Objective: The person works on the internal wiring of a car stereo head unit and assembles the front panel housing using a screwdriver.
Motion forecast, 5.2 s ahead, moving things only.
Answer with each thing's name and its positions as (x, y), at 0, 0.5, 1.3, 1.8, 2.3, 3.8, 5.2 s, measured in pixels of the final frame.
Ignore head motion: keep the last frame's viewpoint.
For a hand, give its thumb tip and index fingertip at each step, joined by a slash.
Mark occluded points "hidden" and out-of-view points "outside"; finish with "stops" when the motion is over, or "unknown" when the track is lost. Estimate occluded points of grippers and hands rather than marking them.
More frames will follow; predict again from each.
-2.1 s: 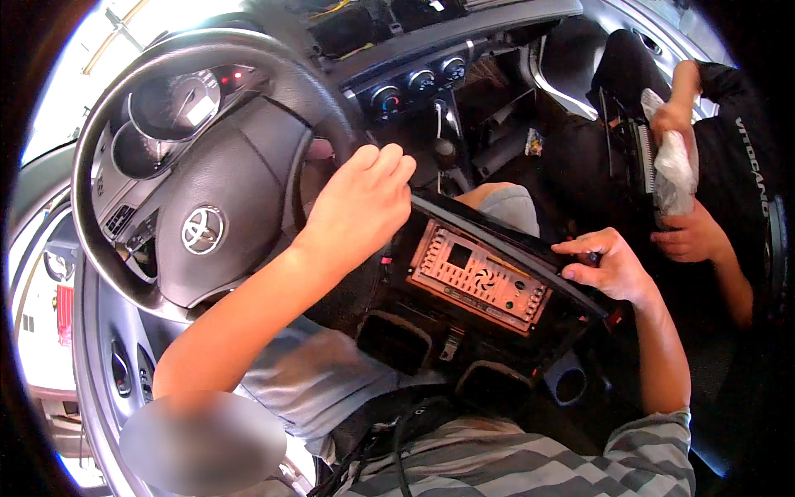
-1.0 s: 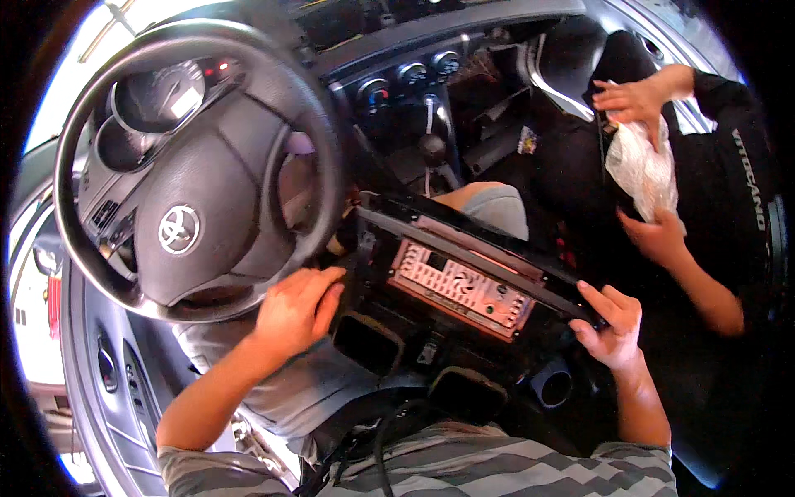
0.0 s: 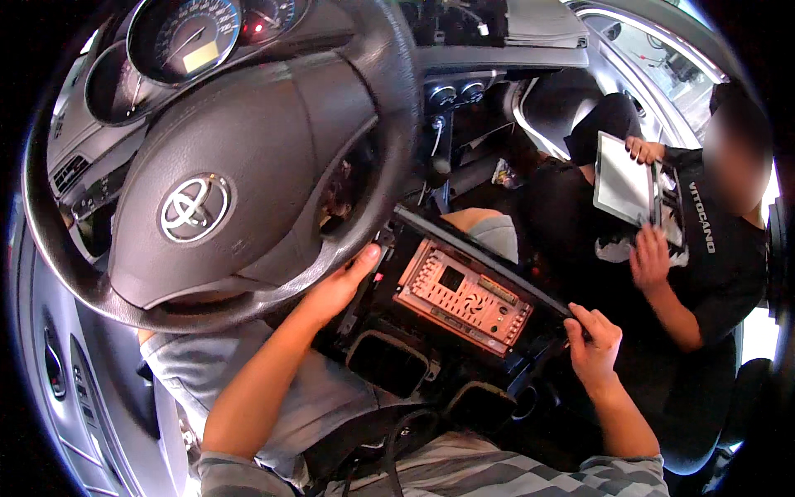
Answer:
car stereo head unit in black fascia panel: (465, 301) (466, 298) (456, 302) (453, 301) (448, 305) (449, 303) (482, 284)
left hand: (373, 249)/(373, 240) (377, 247)/(378, 234) (370, 249)/(367, 242) (356, 244)/(361, 245) (341, 252)/(342, 259) (342, 244)/(358, 254) (394, 319)/(391, 314)
right hand: (568, 319)/(574, 305) (569, 311)/(575, 298) (570, 316)/(576, 295) (561, 319)/(551, 322) (546, 336)/(554, 299) (503, 388)/(518, 365) (558, 312)/(558, 295)

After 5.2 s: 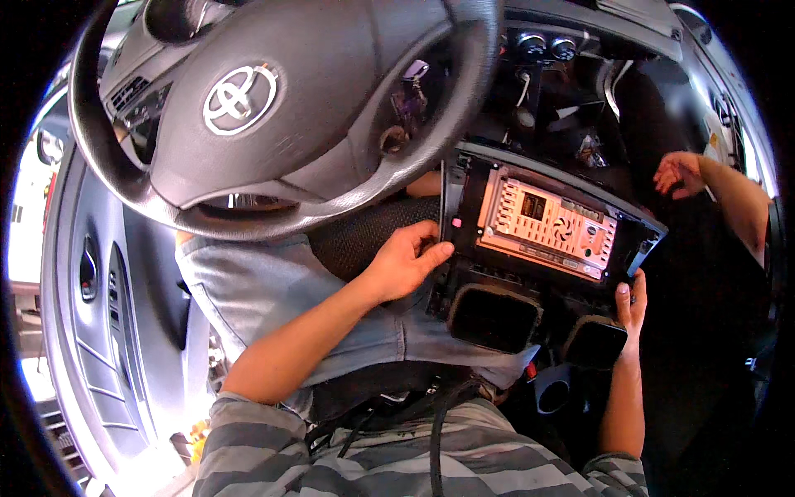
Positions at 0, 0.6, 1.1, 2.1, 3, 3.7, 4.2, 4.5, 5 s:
screwdriver with translucent blue handle: hidden hidden hidden (750, 306) (740, 289) (729, 282) (729, 282) (724, 279) (707, 266)
small metal screw: hidden hidden hidden hidden (674, 258) (667, 247) (668, 249) (658, 244) hidden
left hand: (447, 249)/(446, 244) (443, 189)/(444, 181) (430, 194)/(432, 192) (667, 219)/(651, 239) (676, 243)/(669, 249) (671, 233)/(662, 241) (668, 235)/(663, 245) (659, 233)/(654, 243) (648, 245)/(646, 242)
right hand: (621, 282)/(623, 265) (632, 255)/(626, 243) (622, 260)/(615, 249) unknown

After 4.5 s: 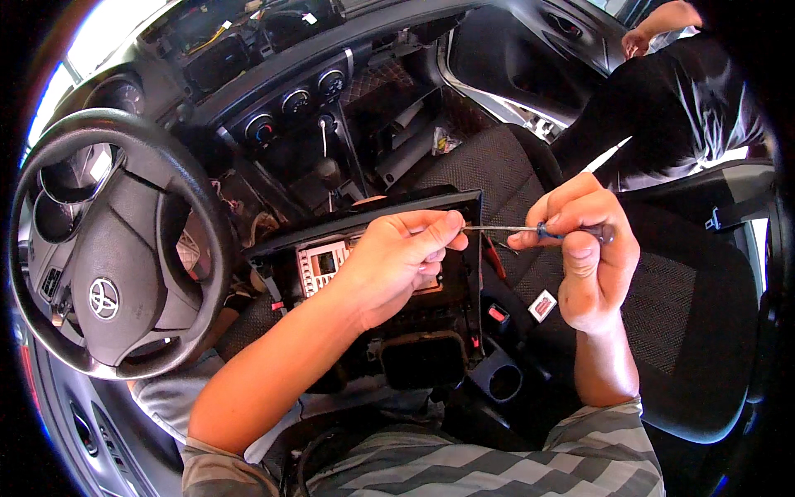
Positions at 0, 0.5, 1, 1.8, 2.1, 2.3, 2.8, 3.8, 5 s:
car stereo head unit in black fascia panel: (373, 275) (373, 275) (371, 269) (368, 274) (369, 275) (367, 277) (369, 279) (359, 283) (372, 272)
screwdriver with translucent blue handle: (542, 230) (519, 223) (501, 234) (484, 243) (484, 244) (484, 237) (481, 228) (482, 319) (520, 208)
left hand: (455, 219)/(463, 229) (463, 232)/(468, 226) (454, 243)/(459, 229) (443, 254)/(463, 230) (438, 240)/(455, 224) (439, 238)/(459, 224) (437, 240)/(459, 224) (431, 243)/(455, 227) (455, 240)/(466, 226)
right hand: (575, 238)/(554, 218) (513, 227)/(520, 214) (493, 217)/(489, 217) (458, 249)/(461, 233) (463, 241)/(466, 215) (462, 240)/(463, 214) (461, 226)/(463, 203) (461, 323)/(465, 313) (525, 216)/(529, 175)

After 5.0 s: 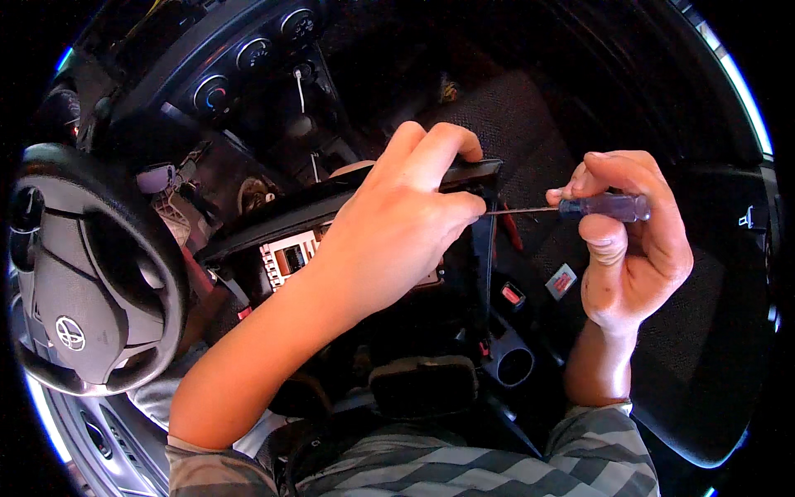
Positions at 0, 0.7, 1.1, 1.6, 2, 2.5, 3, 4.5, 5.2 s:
car stereo head unit in black fascia panel: (356, 261) (352, 260) (347, 261) (358, 254) (362, 250) (359, 250) (358, 251) (360, 248) (366, 244)
screwdriver with translucent blue handle: (566, 209) (543, 214) (546, 203) (529, 203) (542, 202) (537, 205) (539, 202) (550, 204) (550, 197)
left hand: (462, 228)/(478, 211) (466, 220)/(472, 205) (475, 175)/(477, 137) (486, 172)/(493, 158) (491, 172)/(498, 158) (485, 187)/(496, 160) (477, 201)/(495, 155) (480, 194)/(492, 157) (494, 181)/(501, 162)
right hand: (576, 230)/(581, 153) (541, 222)/(562, 185) (548, 220)/(570, 202) (542, 200)/(574, 184) (552, 212)/(590, 198) (547, 206)/(590, 205) (548, 212)/(572, 199) (549, 204)/(584, 197) (554, 196)/(591, 195)

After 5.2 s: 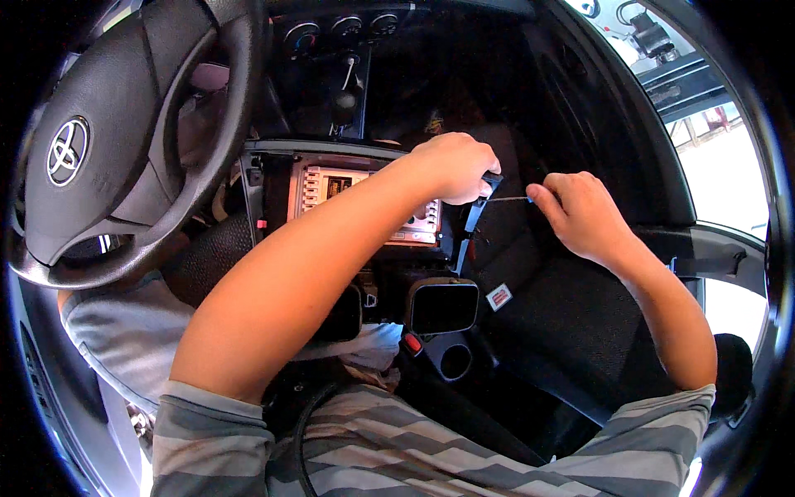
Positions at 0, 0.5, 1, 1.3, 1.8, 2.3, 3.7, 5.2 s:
car stereo head unit in black fascia panel: (368, 212) (373, 215) (371, 212) (374, 211) (379, 209) stops
screwdriver with translucent blue handle: (528, 199) (531, 202) (522, 201) (517, 201) (514, 197) (519, 202) (516, 201) (509, 199)
right hand: (532, 198)/(554, 203) (529, 200)/(548, 204) (530, 197)/(540, 211) (523, 201)/(534, 201) (544, 210)/(545, 199) (535, 210)/(542, 205) (529, 201)/(533, 215) (529, 203)/(527, 210)

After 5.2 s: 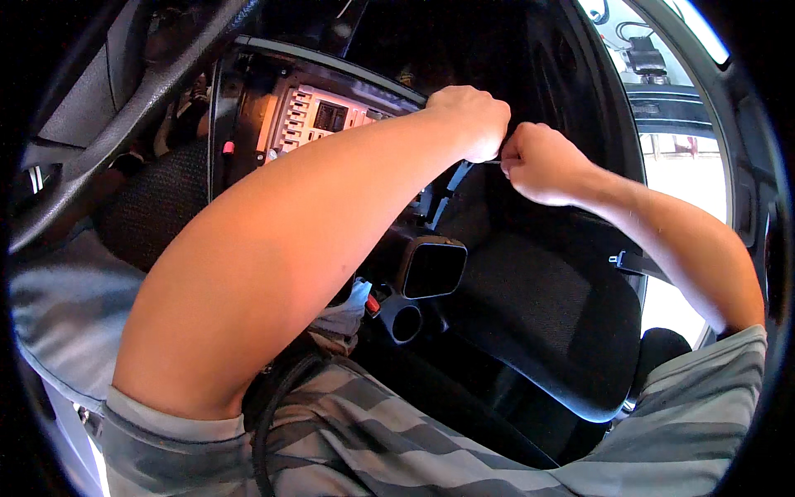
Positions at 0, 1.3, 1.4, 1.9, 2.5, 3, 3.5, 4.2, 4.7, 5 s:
car stereo head unit in black fascia panel: (345, 149) (335, 135) (344, 137) (371, 149) (369, 147) (350, 144) (350, 144) (358, 148) (351, 143) (349, 143)
screwdriver with translucent blue handle: (498, 162) hidden hidden hidden hidden hidden hidden (253, 106) (252, 133) (263, 135)
left hand: (483, 140)/(480, 138) (107, 229)/(104, 194) (115, 218)/(118, 190) (151, 151)/(178, 152) (201, 135)/(197, 129) (207, 132)/(212, 127) (211, 146)/(228, 110) (248, 138)/(249, 132) (249, 146)/(246, 143) (245, 142)/(244, 125)
right hand: (520, 170)/(515, 176) (467, 160)/(473, 153) (467, 166)/(465, 161) (452, 194)/(443, 181) (455, 178)/(455, 173) (416, 146)/(417, 132) (224, 147)/(219, 128) (250, 102)/(245, 86) (256, 118)/(242, 99) (261, 126)/(248, 97)

